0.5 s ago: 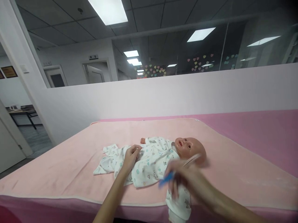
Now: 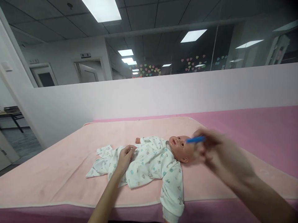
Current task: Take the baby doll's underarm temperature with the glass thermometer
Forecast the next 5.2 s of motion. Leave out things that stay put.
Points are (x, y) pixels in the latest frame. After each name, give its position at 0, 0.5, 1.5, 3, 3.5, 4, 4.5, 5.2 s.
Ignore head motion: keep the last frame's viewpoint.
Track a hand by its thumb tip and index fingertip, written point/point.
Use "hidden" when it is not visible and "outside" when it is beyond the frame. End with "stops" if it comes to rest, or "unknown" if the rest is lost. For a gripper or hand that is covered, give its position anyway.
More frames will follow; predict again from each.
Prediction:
glass thermometer with blue end: (201, 139) (200, 169) (200, 172) stops
left hand: (136, 147)/(137, 149) (137, 147)/(137, 149) (162, 145)/(166, 145) (161, 147)/(164, 146) (160, 146)/(164, 146) (160, 145)/(163, 144) (161, 149)/(164, 149) (161, 146)/(164, 146)
right hand: (199, 139)/(196, 146) (194, 163)/(192, 169) (167, 151)/(160, 146) (167, 147)/(162, 144) stops

